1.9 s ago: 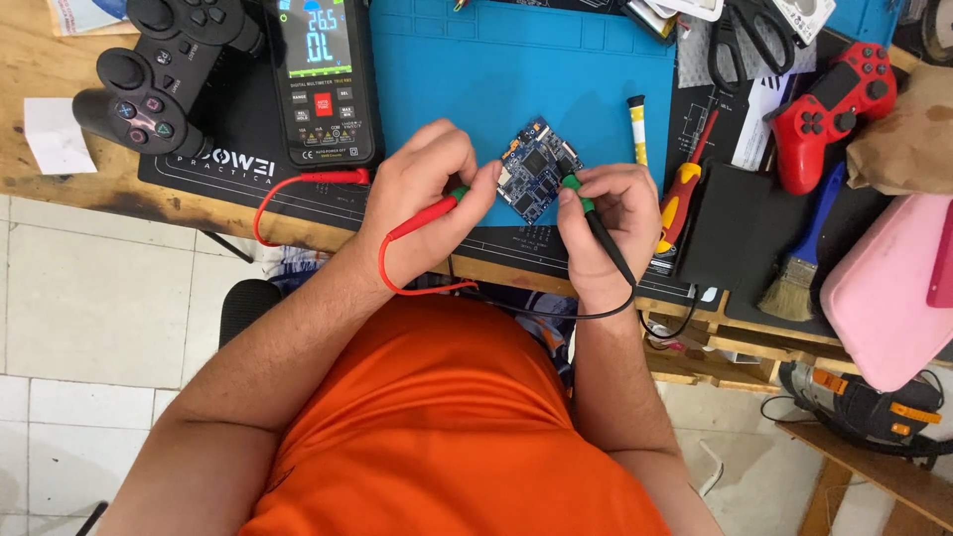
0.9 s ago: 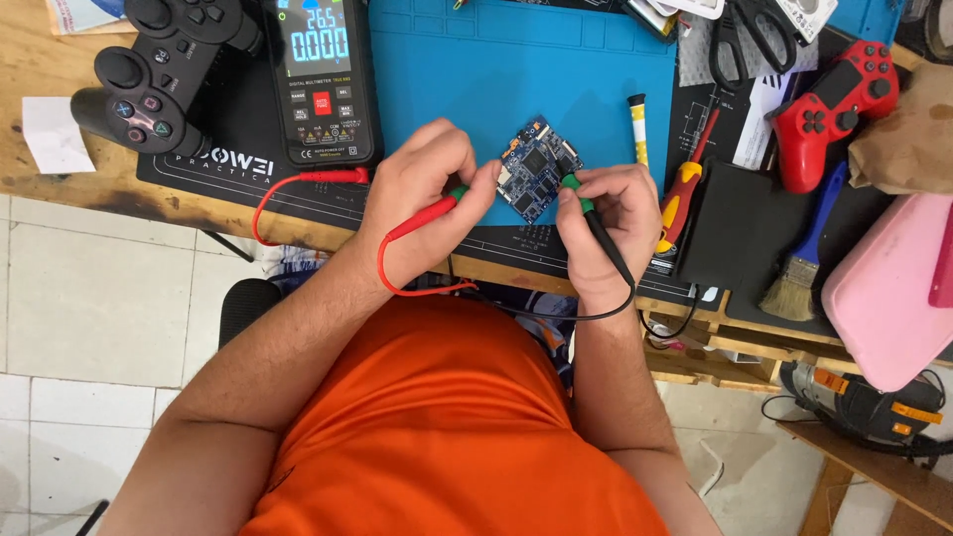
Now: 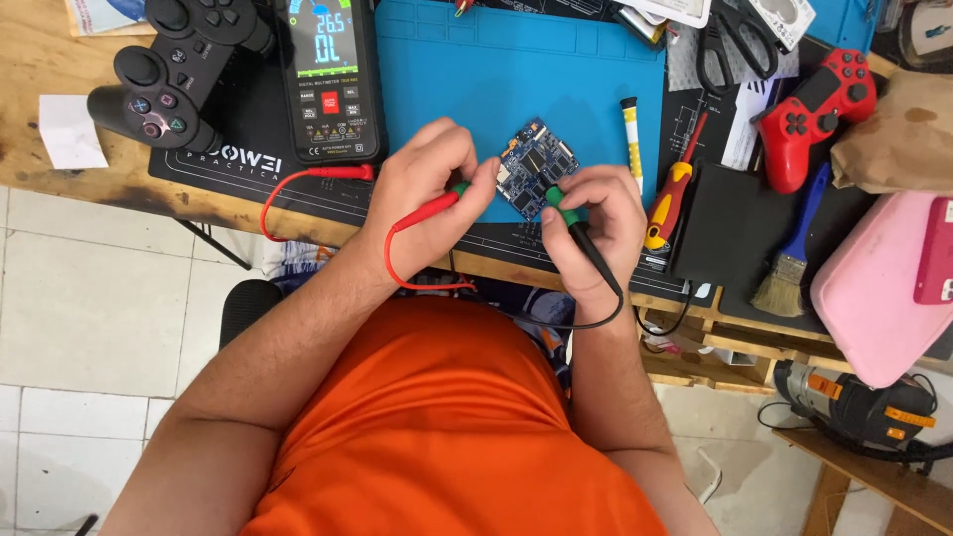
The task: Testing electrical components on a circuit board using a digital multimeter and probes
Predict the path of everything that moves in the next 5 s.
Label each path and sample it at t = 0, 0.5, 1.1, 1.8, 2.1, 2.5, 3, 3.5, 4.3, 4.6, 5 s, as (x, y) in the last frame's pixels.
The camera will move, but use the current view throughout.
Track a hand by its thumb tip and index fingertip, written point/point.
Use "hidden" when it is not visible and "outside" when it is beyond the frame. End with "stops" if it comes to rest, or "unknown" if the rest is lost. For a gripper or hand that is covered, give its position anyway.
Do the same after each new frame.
black multimeter probe: (581, 237) (580, 238) (577, 244) (568, 244) (568, 244) (567, 245) (566, 244) (562, 243) (587, 245) stops
left hand: (494, 156)/(466, 189) (494, 157)/(466, 188) (493, 153)/(466, 185) (492, 150)/(466, 181) (490, 151)/(466, 182) (491, 152)/(467, 182) (490, 152)/(466, 182) (491, 150)/(467, 181) (500, 160)/(471, 190) (507, 173)/(480, 195) (507, 175)/(483, 196)
right hand: (548, 201)/(569, 208) (550, 204)/(566, 212) (541, 212)/(561, 221) (528, 216)/(548, 223) (530, 214)/(547, 224) (532, 213)/(546, 222) (532, 213)/(546, 221) (529, 213)/(543, 219) (554, 209)/(570, 223) stops

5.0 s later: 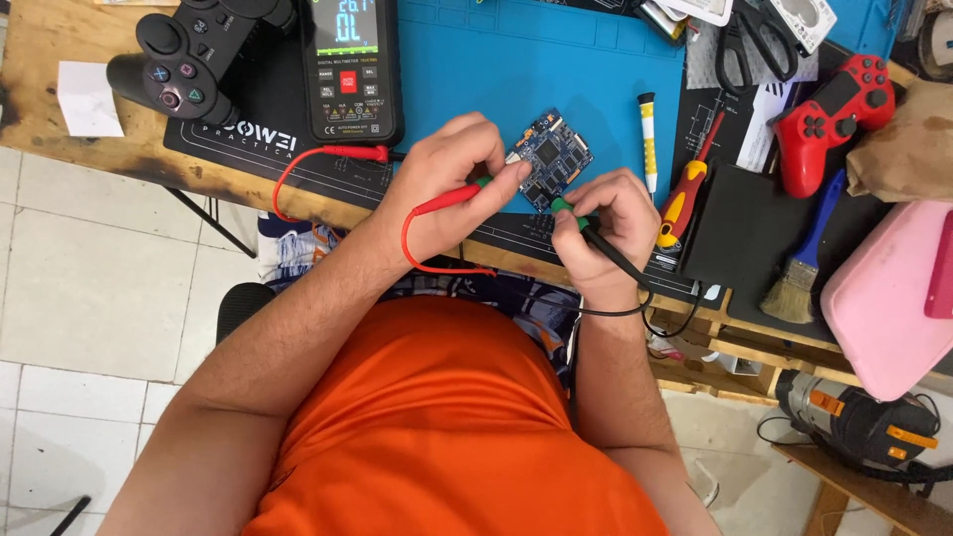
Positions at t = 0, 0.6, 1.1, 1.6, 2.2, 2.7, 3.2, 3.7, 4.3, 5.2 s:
left hand: (522, 163)/(497, 184) (523, 163)/(496, 183) (523, 163)/(496, 183) (520, 161)/(496, 184) (520, 160)/(494, 183) (520, 161)/(495, 183) (513, 151)/(485, 179) stops

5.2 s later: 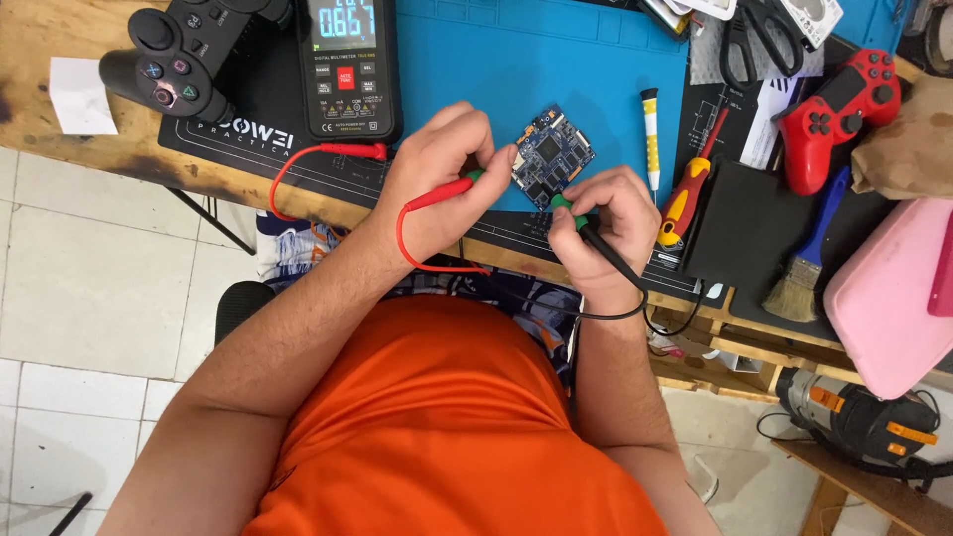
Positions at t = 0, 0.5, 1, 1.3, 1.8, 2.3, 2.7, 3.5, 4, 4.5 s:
left hand: (511, 144)/(482, 175) (510, 144)/(483, 174) (509, 143)/(482, 173) (510, 144)/(482, 174) (506, 142)/(481, 173) (506, 142)/(481, 173) (508, 144)/(481, 174) (509, 144)/(481, 174) (512, 151)/(486, 182) (532, 169)/(503, 178)

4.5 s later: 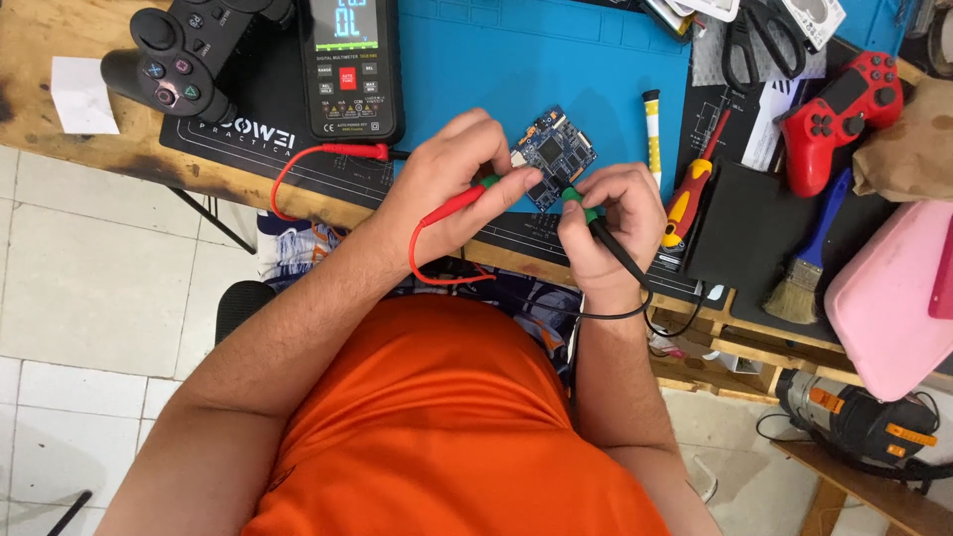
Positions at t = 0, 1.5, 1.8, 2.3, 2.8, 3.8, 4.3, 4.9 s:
black multimeter probe: (600, 231) (584, 220) (580, 218) (582, 223) (580, 222) (578, 224) (578, 224) (584, 230)
left hand: (533, 170)/(504, 179) (505, 138)/(499, 167) stops
right hand: (572, 194)/(592, 206) (555, 189)/(570, 197) (554, 192)/(566, 193) (559, 196)/(568, 199) (558, 197)/(566, 200) (555, 197)/(563, 202) (555, 197)/(564, 201) (560, 200)/(573, 205)

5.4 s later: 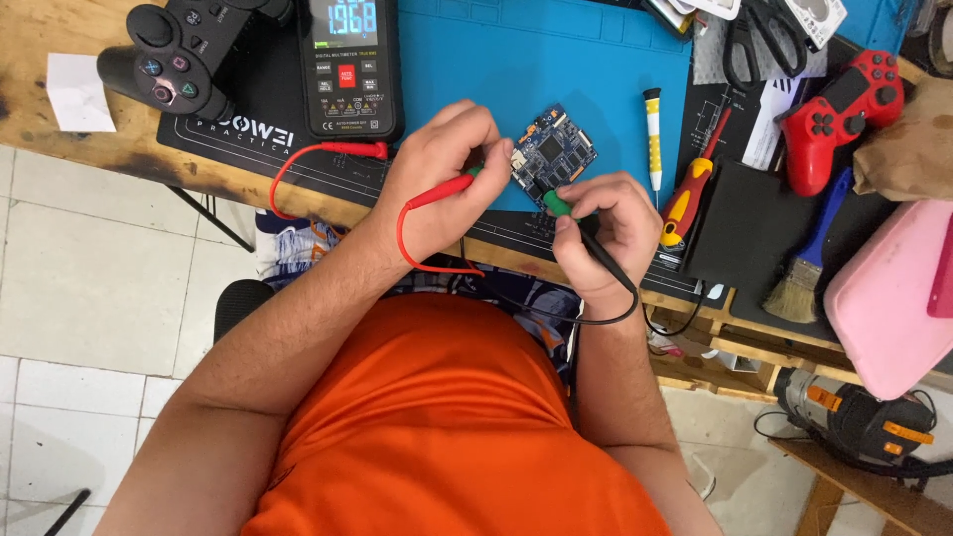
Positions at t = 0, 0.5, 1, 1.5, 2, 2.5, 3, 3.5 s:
left hand: (508, 137)/(492, 165) (505, 137)/(492, 165) (504, 135)/(489, 172) (499, 138)/(484, 177) (503, 136)/(486, 175) (502, 134)/(487, 174) (494, 134)/(479, 171) (493, 142)/(464, 166)
right hand: (565, 207)/(577, 218) (566, 209)/(590, 231) stops

